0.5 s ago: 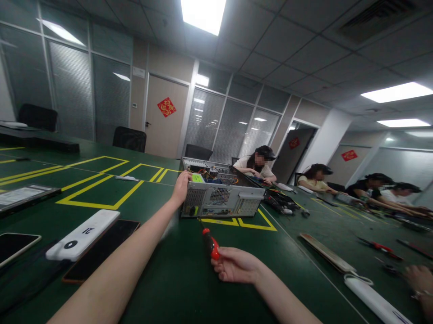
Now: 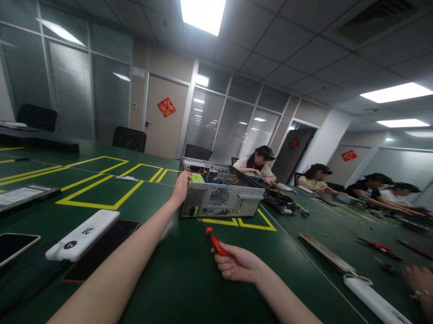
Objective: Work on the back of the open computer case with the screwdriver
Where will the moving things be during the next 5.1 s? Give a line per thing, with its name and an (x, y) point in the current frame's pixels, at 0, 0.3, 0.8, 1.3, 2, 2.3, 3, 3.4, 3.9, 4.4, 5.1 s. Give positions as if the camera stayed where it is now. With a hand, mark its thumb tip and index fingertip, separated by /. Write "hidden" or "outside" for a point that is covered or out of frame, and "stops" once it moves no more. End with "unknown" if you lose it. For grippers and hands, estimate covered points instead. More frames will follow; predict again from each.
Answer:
red and black screwdriver: (212, 238) (214, 238) (212, 240) (212, 239) (211, 241) (207, 243) (210, 239) (220, 230) (218, 227) (215, 228) (208, 233)
right hand: (218, 243)/(214, 251) (217, 242)/(213, 248) (222, 244)/(209, 248) (217, 239)/(208, 249) (217, 248)/(209, 252) (218, 262)/(210, 255) (212, 257)/(216, 251) (228, 240)/(224, 231) (226, 235)/(223, 225) (221, 244)/(214, 242) (215, 259)/(205, 249)

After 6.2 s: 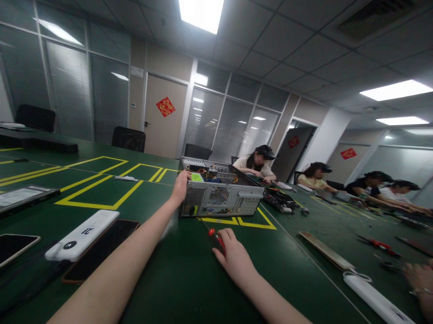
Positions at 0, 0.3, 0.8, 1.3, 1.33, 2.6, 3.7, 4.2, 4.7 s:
red and black screwdriver: (215, 236) (216, 236) (213, 241) (211, 240) (211, 240) (211, 240) (206, 241) (213, 239) (213, 239)
right hand: (215, 252)/(214, 239) (219, 246)/(217, 239) (217, 238)/(214, 245) (214, 239)/(211, 246) (214, 239)/(211, 246) (215, 239)/(210, 246) (211, 251)/(206, 249) (213, 242)/(213, 246) (216, 239)/(216, 246)

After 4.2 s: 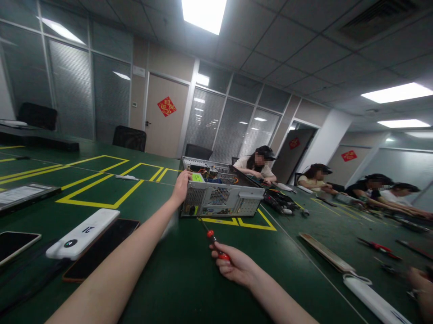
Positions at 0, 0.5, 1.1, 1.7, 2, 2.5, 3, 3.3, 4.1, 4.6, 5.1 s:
right hand: (214, 243)/(213, 247) (216, 240)/(216, 247) (220, 236)/(217, 244) (219, 239)/(217, 246) (218, 240)/(210, 245) (218, 239)/(214, 244) (218, 239)/(217, 244) (217, 240)/(211, 244) (221, 240)/(211, 243) stops

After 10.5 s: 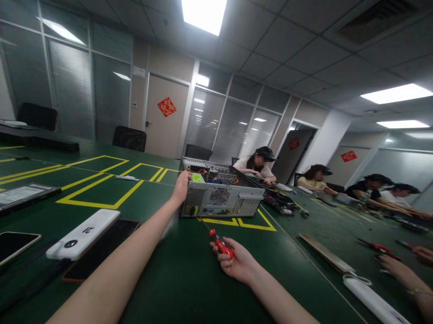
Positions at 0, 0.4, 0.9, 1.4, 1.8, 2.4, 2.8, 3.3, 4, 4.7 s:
red and black screwdriver: (216, 238) (210, 240) (229, 217) (234, 202) (224, 209) (224, 208) (225, 208) (226, 209) (223, 210) (220, 211)
right hand: (223, 237)/(212, 241) (217, 239)/(209, 247) (232, 225)/(234, 217) (239, 210)/(242, 206) (228, 222)/(225, 213) (228, 221)/(225, 214) (232, 220)/(230, 211) (230, 219)/(231, 206) (225, 221)/(228, 209) (223, 228)/(218, 219)

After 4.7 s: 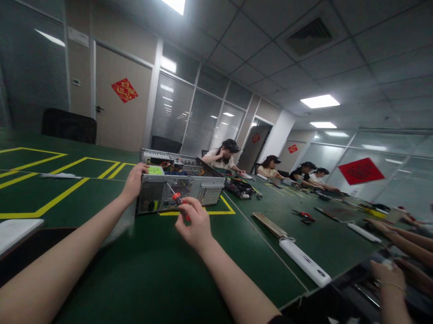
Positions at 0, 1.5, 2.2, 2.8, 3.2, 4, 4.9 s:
right hand: (181, 217)/(177, 209) (186, 210)/(186, 198) (187, 208)/(186, 198) (186, 211)/(187, 195) (184, 209)/(183, 204) (182, 204)/(176, 212) (180, 209)/(175, 216)

